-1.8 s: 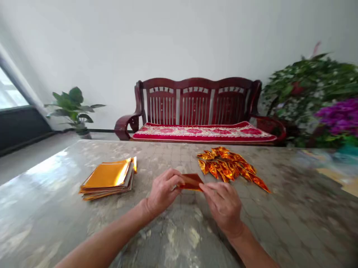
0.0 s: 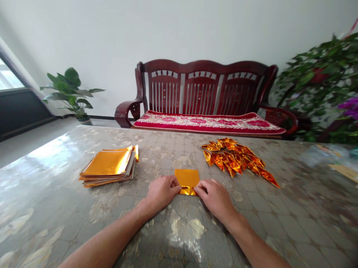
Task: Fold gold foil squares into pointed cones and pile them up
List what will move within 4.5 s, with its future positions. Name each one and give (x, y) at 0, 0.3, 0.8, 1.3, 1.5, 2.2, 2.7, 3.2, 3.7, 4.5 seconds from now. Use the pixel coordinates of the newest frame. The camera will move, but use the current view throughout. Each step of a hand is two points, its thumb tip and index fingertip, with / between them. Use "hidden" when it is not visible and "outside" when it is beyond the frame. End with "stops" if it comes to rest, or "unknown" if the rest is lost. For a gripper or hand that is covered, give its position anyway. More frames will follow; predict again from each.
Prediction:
gold foil square with white back: (187, 182) (187, 182) (187, 182) (187, 182) (187, 182) (186, 180) (187, 182) (177, 184) (181, 185) (183, 204)
left hand: (179, 187)/(176, 189) (178, 187)/(176, 190) (178, 188)/(176, 189) (178, 188)/(176, 190) (178, 189)/(176, 188) (181, 202)/(184, 200) (175, 203)/(179, 203) (184, 200)/(187, 203) (188, 203)/(194, 209) (177, 186)/(178, 187)
right hand: (197, 186)/(198, 193) (197, 187)/(198, 192) (196, 187)/(198, 192) (196, 187)/(198, 192) (196, 187)/(198, 190) (190, 197)/(187, 195) (204, 195)/(199, 200) (200, 188)/(198, 184) (194, 190)/(193, 185) (194, 192)/(191, 189)

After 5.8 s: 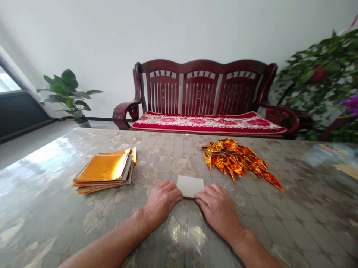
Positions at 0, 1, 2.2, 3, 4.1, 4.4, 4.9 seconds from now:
left hand: (183, 195)/(179, 199) (179, 190)/(174, 196) (180, 192)/(175, 192) (183, 208)/(187, 205) (174, 202)/(177, 201) (182, 198)/(185, 187) (186, 202)/(185, 200)
right hand: (198, 198)/(196, 199) (200, 192)/(200, 197) (200, 193)/(198, 188) (194, 202)/(190, 200) (203, 194)/(200, 189) (203, 195)/(200, 195) (200, 198)/(199, 202)

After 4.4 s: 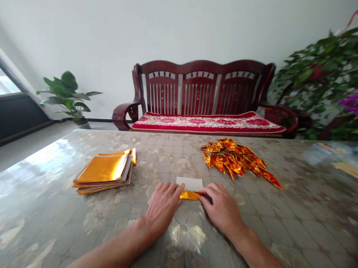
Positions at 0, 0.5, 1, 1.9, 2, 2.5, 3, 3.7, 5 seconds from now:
gold foil square with white back: (189, 189) (190, 188) (193, 201) (194, 203) (192, 203) (187, 199) (186, 197) (186, 195) (188, 189)
left hand: (181, 198)/(184, 187) (186, 201)/(185, 200) (186, 207)/(183, 209) (180, 210)/(188, 210) (180, 206)/(186, 209) (179, 210)/(181, 209) (181, 212)/(180, 210) (179, 199)/(178, 204) (178, 189)/(178, 196)
right hand: (202, 195)/(199, 194) (200, 198)/(198, 201) (204, 191)/(203, 190) (212, 198)/(197, 190) (211, 201)/(194, 193) (203, 201)/(192, 199) (198, 206)/(194, 203) (199, 195)/(199, 199) (200, 196)/(200, 199)

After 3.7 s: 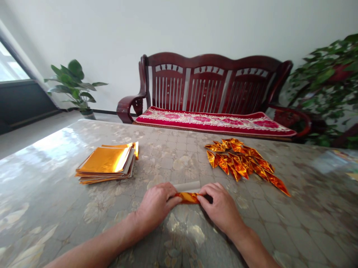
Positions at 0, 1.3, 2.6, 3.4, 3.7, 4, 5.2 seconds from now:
left hand: (180, 197)/(179, 201) (179, 186)/(178, 193) (176, 185)/(173, 187) (177, 186)/(174, 187) (177, 186)/(173, 186) (178, 186)/(172, 184) (187, 213)/(193, 193)
right hand: (200, 194)/(200, 199) (202, 196)/(202, 199) (202, 191)/(202, 197) (203, 191)/(202, 197) (202, 191)/(201, 196) (202, 190)/(201, 196) (203, 192)/(203, 190)

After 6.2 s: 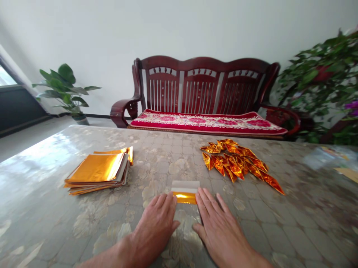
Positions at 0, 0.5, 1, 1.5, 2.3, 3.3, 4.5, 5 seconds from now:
left hand: (177, 220)/(177, 199) (182, 223)/(185, 214) (172, 200)/(180, 200) (181, 214)/(182, 207) (180, 203)/(176, 208) (175, 197)/(178, 200) (173, 196)/(177, 201) (177, 194)/(175, 200)
right hand: (195, 221)/(193, 195) (199, 204)/(201, 184) (192, 211)/(185, 198) (191, 204)/(185, 198) (188, 202)/(184, 198) (186, 197)/(187, 202) (189, 195)/(190, 200) (190, 194)/(190, 199)

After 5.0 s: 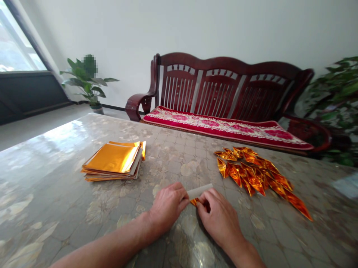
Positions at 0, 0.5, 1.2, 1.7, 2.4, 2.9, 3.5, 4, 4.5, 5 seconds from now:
left hand: (189, 199)/(187, 204) (188, 198)/(185, 202) (186, 197)/(185, 201) (185, 198)/(187, 202) (186, 195)/(185, 201) (186, 197)/(186, 199) (194, 205)/(195, 205) (190, 212)/(193, 210) (190, 217)/(193, 217) (196, 226)/(206, 220)
right hand: (203, 201)/(203, 207) (203, 200)/(203, 206) (203, 201)/(202, 204) (202, 201)/(202, 204) (203, 201)/(202, 204) (203, 200)/(203, 204) (203, 200)/(201, 202) (202, 201)/(201, 201) (208, 205)/(202, 200) (214, 197)/(217, 190)

